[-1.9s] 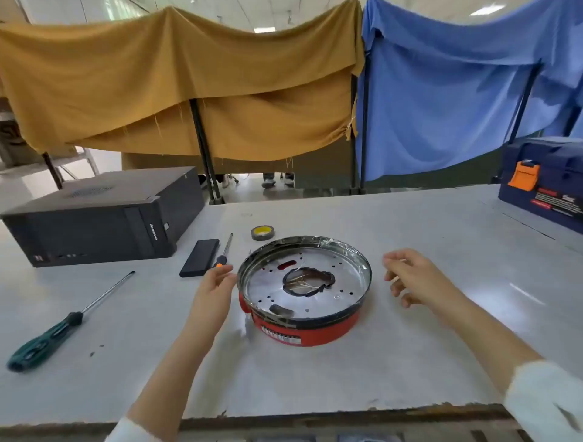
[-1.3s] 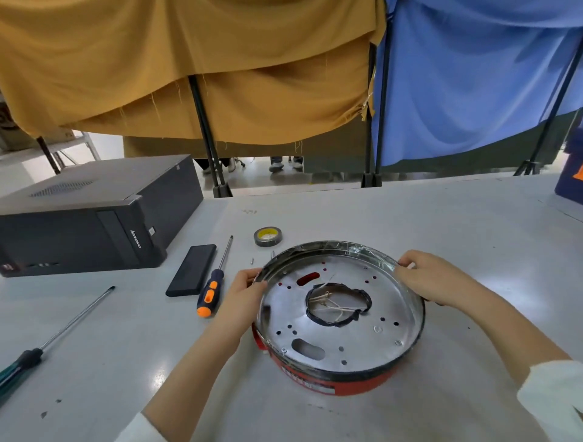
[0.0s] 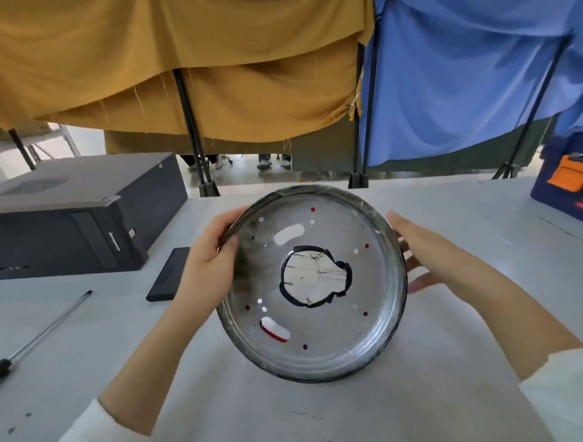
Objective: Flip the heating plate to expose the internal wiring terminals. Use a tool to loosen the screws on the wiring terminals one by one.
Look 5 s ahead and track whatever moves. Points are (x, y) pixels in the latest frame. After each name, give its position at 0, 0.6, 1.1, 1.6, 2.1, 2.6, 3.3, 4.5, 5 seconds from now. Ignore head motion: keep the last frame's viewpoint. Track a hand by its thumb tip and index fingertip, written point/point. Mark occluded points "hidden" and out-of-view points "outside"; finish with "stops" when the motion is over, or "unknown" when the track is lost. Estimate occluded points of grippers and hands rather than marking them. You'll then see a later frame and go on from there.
red round heating plate base with wiring: (312, 283) (317, 281) (325, 305) (327, 343) (325, 350) (328, 351) (330, 348) (330, 351) (337, 378)
slim silver precision screwdriver: (257, 265) (257, 265) (257, 265) (257, 265) (257, 265) (257, 265) (256, 266) (334, 279) (343, 282)
left hand: (234, 237)/(253, 207) (212, 225)/(247, 236) (250, 255)/(268, 270) (256, 317)/(258, 292) (262, 293)/(263, 274) (260, 283)/(276, 274) (258, 268)/(246, 277) (266, 286)/(274, 282) (291, 290)/(304, 288)
right hand: (386, 210)/(373, 243) (395, 232)/(373, 259) (396, 244)/(375, 250) (387, 312)/(380, 279) (367, 294)/(351, 277) (296, 303)/(290, 307) (300, 301)/(299, 307) (320, 282)/(314, 280) (330, 287)/(322, 286)

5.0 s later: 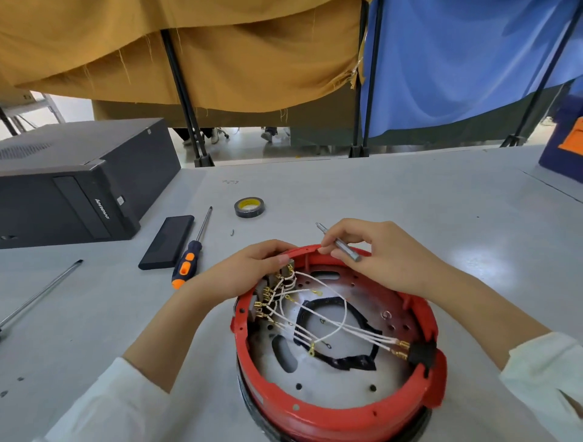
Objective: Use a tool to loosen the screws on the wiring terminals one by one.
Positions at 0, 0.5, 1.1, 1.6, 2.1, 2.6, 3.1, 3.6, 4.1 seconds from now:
red round heating plate base with wiring: (335, 342) (340, 360) stops
slim silver precision screwdriver: (343, 245) (362, 237) (341, 243) (347, 246) (349, 246) (348, 245) (345, 247) (345, 248) (334, 243)
left hand: (288, 255)/(302, 254) (303, 259)/(318, 260) (305, 258)/(325, 255) (312, 271)/(320, 251) (310, 272)/(320, 253) stops
right hand: (329, 251)/(321, 249) (348, 236)/(339, 240) (320, 231)/(334, 241) (318, 246)/(333, 254) (320, 251)/(333, 255) (321, 250)/(331, 254) (319, 251)/(331, 257) (319, 250)/(332, 257) (310, 244)/(322, 252)

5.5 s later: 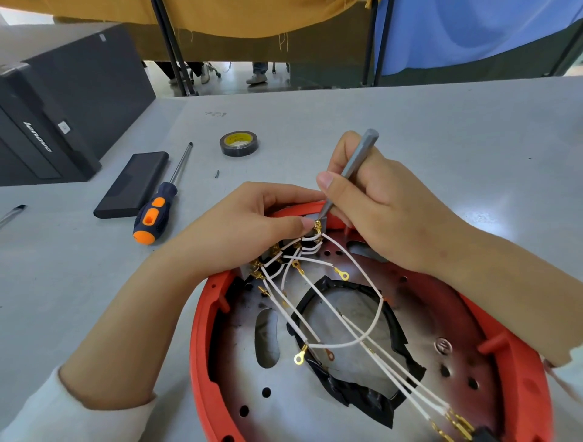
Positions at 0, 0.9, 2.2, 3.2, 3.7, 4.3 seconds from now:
slim silver precision screwdriver: (347, 173) (335, 162) (344, 167) (339, 178) (337, 171) (333, 165)
left hand: (312, 222)/(330, 197) (324, 223)/(340, 203) (319, 223)/(341, 205) (320, 220)/(339, 212) (321, 224)/(345, 210) (323, 223)/(344, 205)
right hand: (316, 172)/(333, 187) (308, 158)/(325, 172) (306, 169)/(321, 181) (305, 181)/(324, 192) (302, 173)/(323, 182) (303, 158)/(322, 173)

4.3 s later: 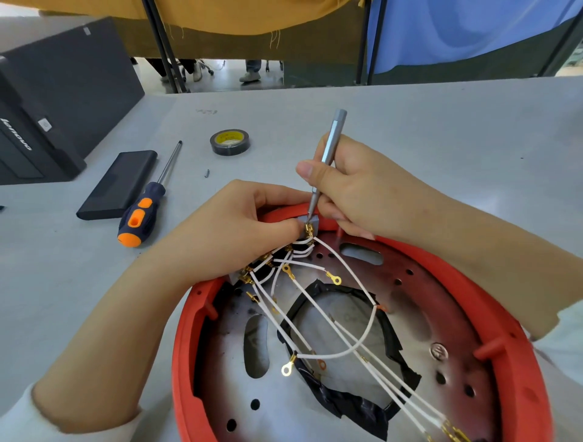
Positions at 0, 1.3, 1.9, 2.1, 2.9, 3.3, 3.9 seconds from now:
slim silver precision screwdriver: (325, 165) (356, 177) (351, 179) (351, 169) (365, 173) (339, 200) (363, 227)
left hand: (315, 225)/(337, 206) (310, 226)/(330, 205) (309, 225)/(332, 208) (306, 225)/(329, 203) (310, 225)/(330, 213) (312, 227)/(333, 204) (306, 226)/(325, 201)
right hand: (294, 158)/(314, 173) (321, 172)/(337, 195) (314, 181)/(335, 197) (317, 172)/(332, 185) (379, 202)/(311, 168) (333, 204)/(318, 194) (336, 221)/(335, 229)

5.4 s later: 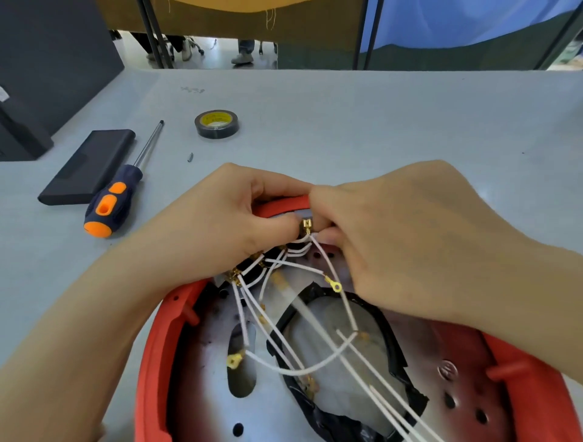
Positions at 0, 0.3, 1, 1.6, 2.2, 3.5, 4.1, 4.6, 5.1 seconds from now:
slim silver precision screwdriver: hidden (380, 196) (360, 165) (360, 160) (352, 170) (320, 150) (334, 158) (314, 149) (329, 148)
left hand: (309, 221)/(343, 207) (320, 218)/(331, 196) (309, 219)/(341, 201) (320, 237)/(334, 198) (321, 236)/(338, 207) (317, 213)/(346, 193) (304, 212)/(342, 198) (313, 214)/(350, 202) (315, 214)/(346, 195)

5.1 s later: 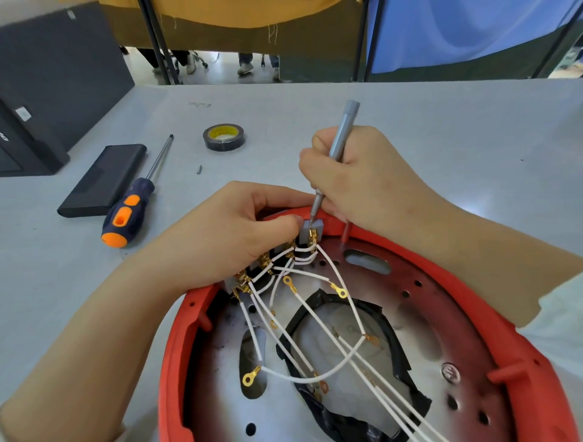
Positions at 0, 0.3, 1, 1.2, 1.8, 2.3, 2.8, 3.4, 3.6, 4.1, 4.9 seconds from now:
slim silver precision screwdriver: (333, 161) (333, 161) (329, 162) (329, 161) (318, 165) (331, 163) (327, 178) (327, 167) (325, 160) (319, 162) (347, 158)
left hand: (321, 224)/(350, 205) (312, 223)/(351, 202) (310, 224)/(351, 204) (311, 221)/(351, 204) (327, 224)/(352, 203) (314, 222)/(349, 199) (316, 214)/(342, 222) (308, 218)/(344, 208) (319, 217)/(350, 203) (320, 218)/(350, 201) (300, 202)/(321, 215)
right hand: (301, 158)/(336, 171) (297, 155)/(340, 170) (288, 140)/(322, 184) (293, 137)/(320, 179) (294, 156)/(319, 178) (299, 135)/(324, 178) (285, 148)/(318, 190) (289, 140)/(319, 184) (290, 137)/(316, 181) (289, 147)/(318, 174) (311, 128)/(332, 175)

